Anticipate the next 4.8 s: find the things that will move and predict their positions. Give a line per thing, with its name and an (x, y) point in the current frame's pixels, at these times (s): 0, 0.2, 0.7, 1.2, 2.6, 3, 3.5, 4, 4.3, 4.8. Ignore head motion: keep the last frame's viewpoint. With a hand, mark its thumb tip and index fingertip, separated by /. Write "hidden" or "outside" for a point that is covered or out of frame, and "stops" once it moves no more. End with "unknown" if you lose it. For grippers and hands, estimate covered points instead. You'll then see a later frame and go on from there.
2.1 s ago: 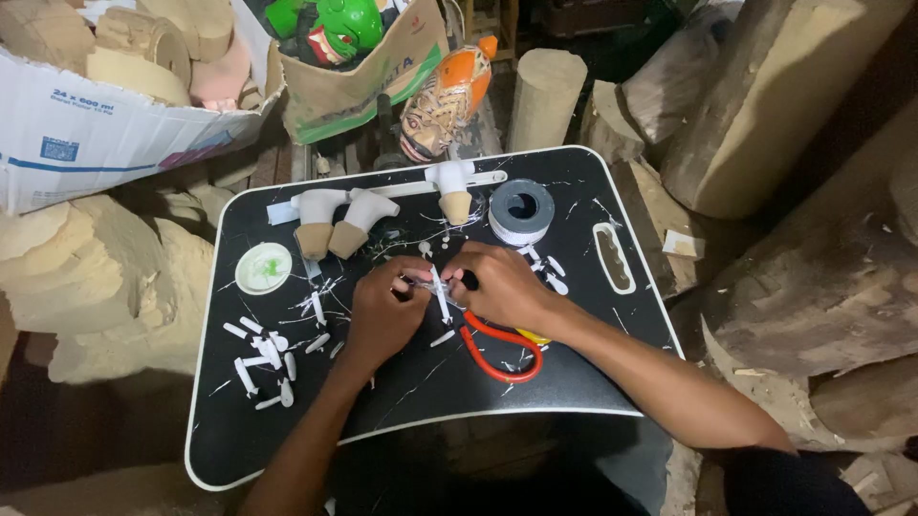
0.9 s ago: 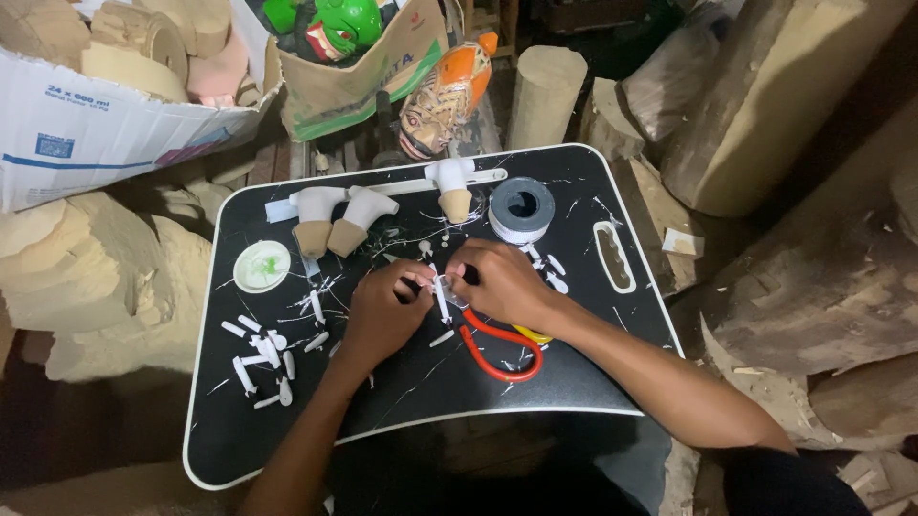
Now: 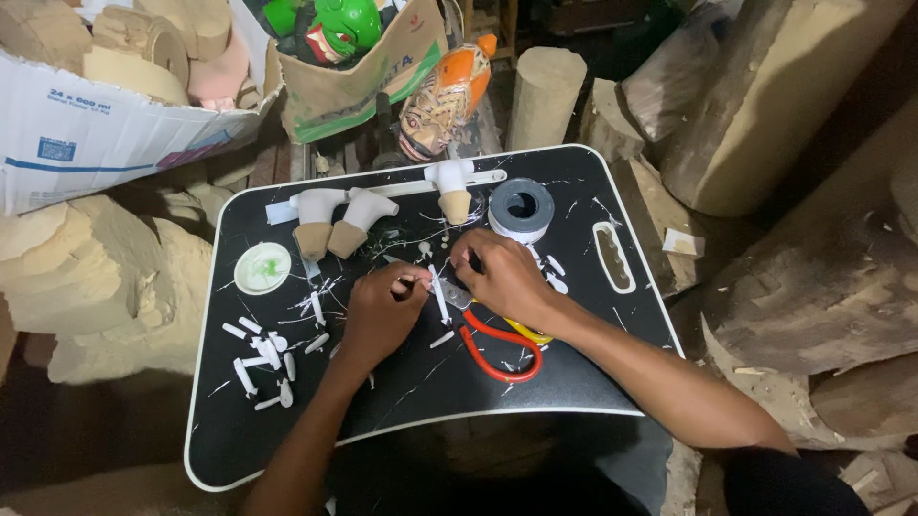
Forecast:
left hand: (422, 285)/(431, 278) (422, 283)/(430, 273) (424, 289)/(433, 278) (428, 298)/(432, 292) (403, 276)/(398, 272) (403, 274)/(403, 248) (430, 279)/(428, 279) (428, 276)/(425, 267) (430, 278)/(428, 265) (424, 273)/(422, 264)
right hand: (459, 264)/(458, 263) (457, 265)/(457, 263) (462, 267)/(469, 267) (466, 271)/(473, 272) (472, 271)/(474, 266) (454, 267)/(459, 265) (434, 280)/(428, 274) (437, 274)/(425, 263) (432, 278)/(424, 259) (439, 274)/(430, 259)

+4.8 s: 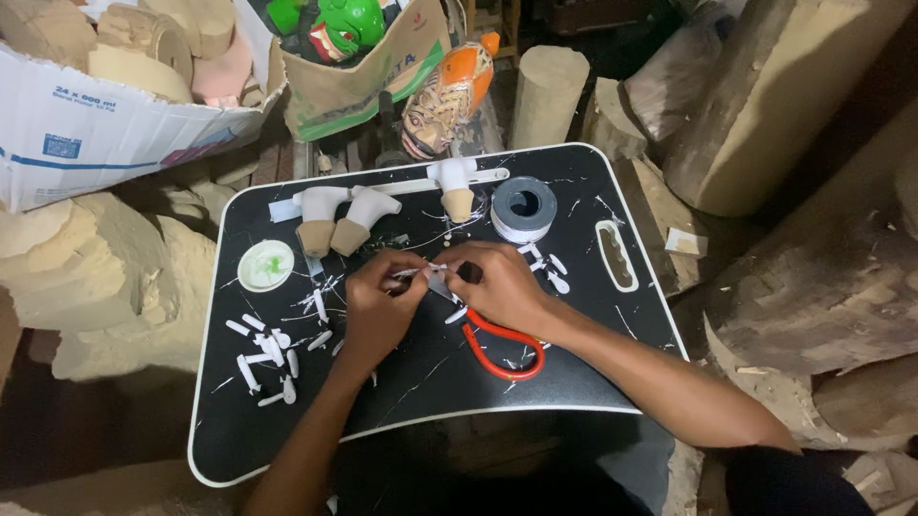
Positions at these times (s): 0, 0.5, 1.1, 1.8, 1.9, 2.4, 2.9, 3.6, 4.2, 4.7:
white jointed puppet arm: (440, 277) (442, 285) (444, 296) (451, 282) (450, 283) (430, 261) (409, 238) (377, 235) (378, 244) (376, 246)
left hand: (426, 272)/(425, 262) (436, 273)/(430, 269) (436, 286)/(430, 244) (437, 276)/(430, 265) (437, 271)/(435, 266) (412, 255)/(413, 253) (391, 246)/(383, 243) (359, 234)/(351, 236) (360, 236)/(355, 234) (354, 243)/(362, 240)
right hand: (441, 273)/(433, 258) (442, 275)/(441, 269) (443, 275)/(441, 271) (438, 272)/(432, 264) (440, 270)/(432, 262) (442, 256)/(446, 256) (421, 318)/(406, 304) (485, 341)/(476, 288) (475, 344)/(485, 297) (469, 341)/(482, 305)

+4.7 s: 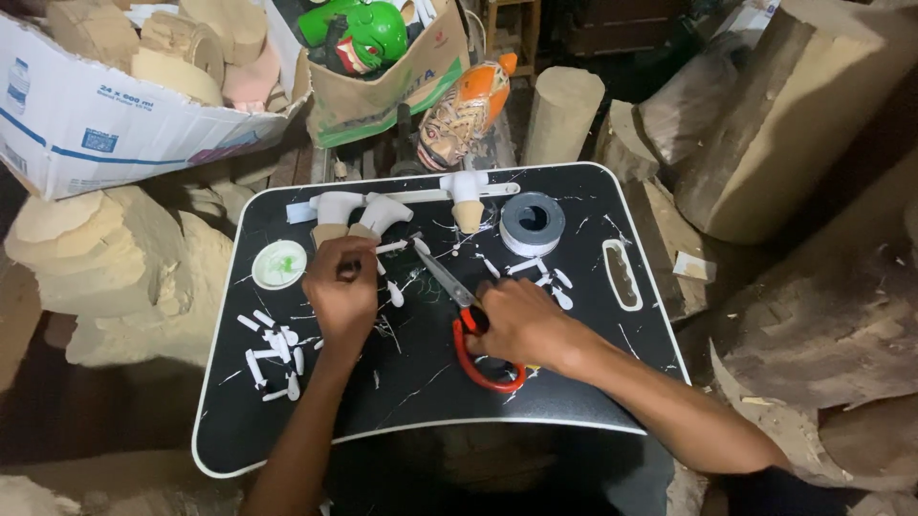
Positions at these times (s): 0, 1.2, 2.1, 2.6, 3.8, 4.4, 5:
scissors with red and yellow handles: (472, 305) (467, 285) (463, 286) (464, 285) (473, 271) (455, 284) (450, 297)
white jointed puppet arm: (389, 249) (369, 237) (387, 251) (405, 249) (398, 253) (387, 243) (443, 265)
left hand: (368, 245)/(376, 242) (366, 244)/(355, 223) (382, 256)/(388, 228) (398, 259)/(407, 239) (396, 257)/(381, 215) (377, 244)/(370, 230) (425, 269)/(418, 254)
right hand: (473, 347)/(488, 313) (465, 307)/(466, 295) (456, 339)/(464, 276) (453, 341)/(465, 277) (464, 319)/(481, 262) (460, 311)/(464, 284) (460, 279)/(452, 259)

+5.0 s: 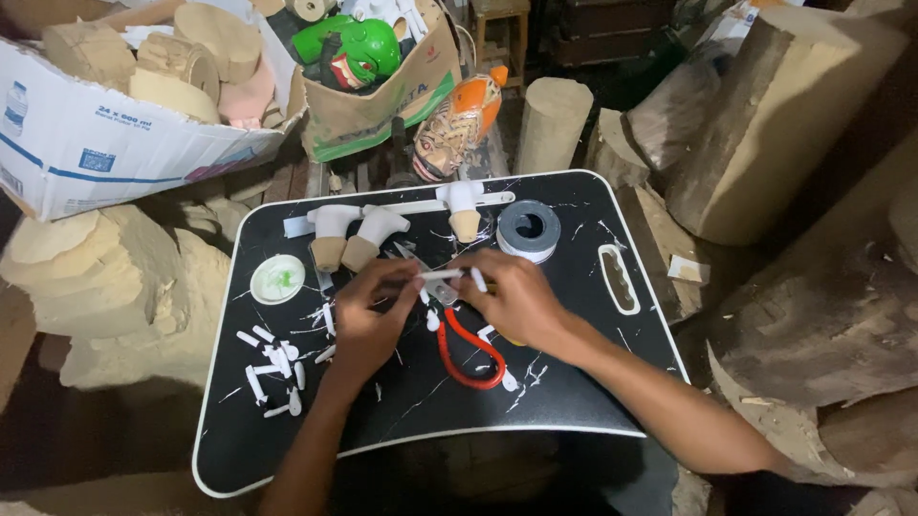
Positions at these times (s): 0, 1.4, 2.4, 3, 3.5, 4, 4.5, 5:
white puppet arm with hand: hidden hidden (264, 338) hidden hidden (271, 341) (284, 334) (281, 322)
white puppet limb piece: (328, 320) (328, 320) (328, 320) (333, 314) (399, 342) stops
left hand: (425, 278)/(418, 263) (452, 316)/(480, 314) (445, 304)/(449, 298) (341, 326)/(326, 331) (310, 347)/(312, 347) (243, 345)/(259, 341) (263, 346)/(279, 333) (275, 340)/(275, 333)
right hand: (459, 287)/(450, 268) (515, 308)/(503, 306) (480, 304)/(482, 286) stops

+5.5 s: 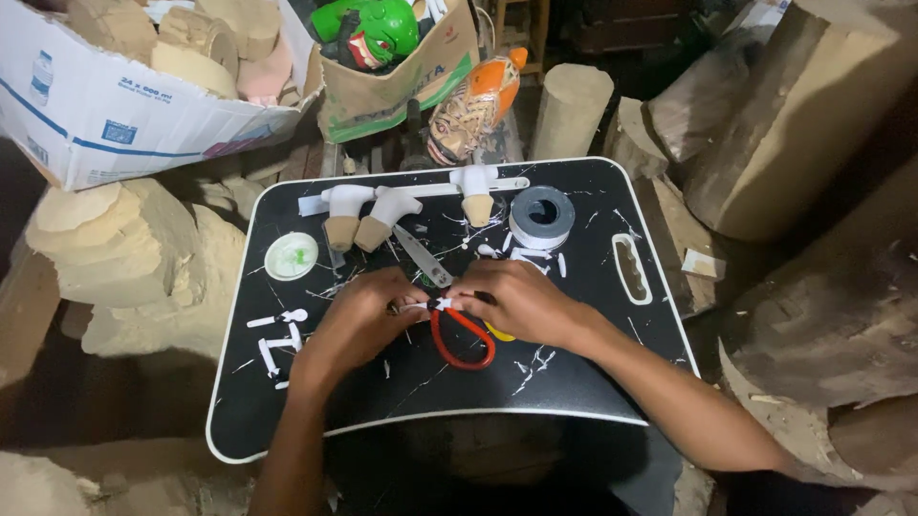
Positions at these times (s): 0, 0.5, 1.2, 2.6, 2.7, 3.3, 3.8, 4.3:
white puppet arm with hand: (435, 304) (439, 283) (438, 261) (419, 234) (421, 233) (456, 255) (432, 246) (411, 234)
left hand: (426, 314)/(429, 304) (408, 328)/(404, 322) (424, 279)/(433, 260) (409, 247)/(408, 241) (409, 246)/(408, 239) (437, 274)/(441, 272) (420, 262)/(427, 259) (403, 247)/(408, 243)
right hand: (458, 300)/(443, 289) (470, 277)/(462, 271) (482, 249)/(475, 248) (477, 276)/(477, 276) (478, 256)/(476, 260) (482, 261)/(476, 254) (536, 198)/(528, 196) (548, 191)/(542, 186)

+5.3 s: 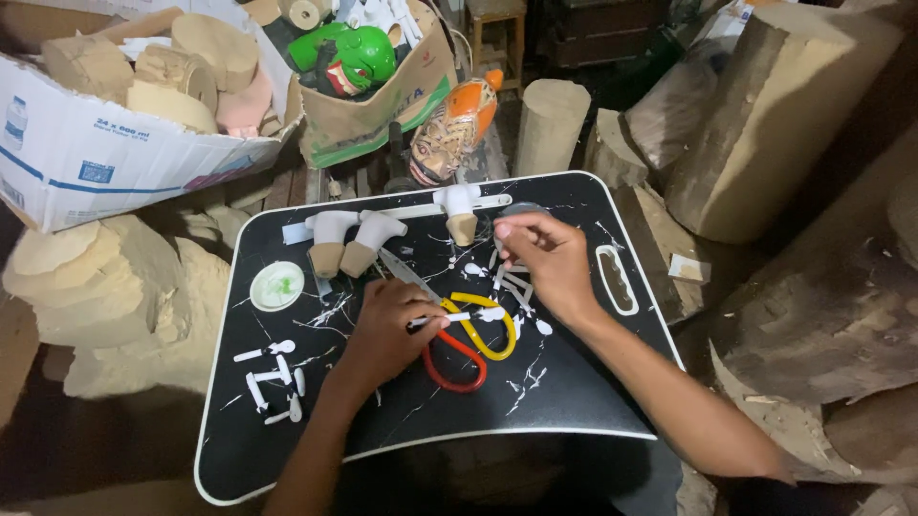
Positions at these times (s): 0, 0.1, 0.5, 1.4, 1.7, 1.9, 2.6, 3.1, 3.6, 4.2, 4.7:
white puppet arm with hand: (459, 317) (458, 319) (450, 313) (427, 314) (427, 314) (427, 314) (437, 310) (435, 311) (437, 310) (430, 309) (399, 317)
left hand: (446, 319)/(441, 314) (443, 321)/(439, 317) (445, 305)/(448, 294) (400, 276)/(401, 278) (389, 269)/(387, 270) (380, 267)/(382, 267) (437, 296)/(443, 295) (433, 293)/(441, 294) (438, 297)/(441, 293) (443, 303)/(444, 292) (439, 307)/(432, 282)
right hand: (501, 232)/(498, 221) (496, 237)/(495, 224) (447, 297)/(442, 288) (516, 219)/(514, 217) (525, 214)/(521, 213) (530, 210)/(524, 210) (444, 293)/(437, 286) (448, 298)/(442, 285) (447, 299)/(443, 286) (447, 313)/(440, 279) (447, 316)/(439, 282)

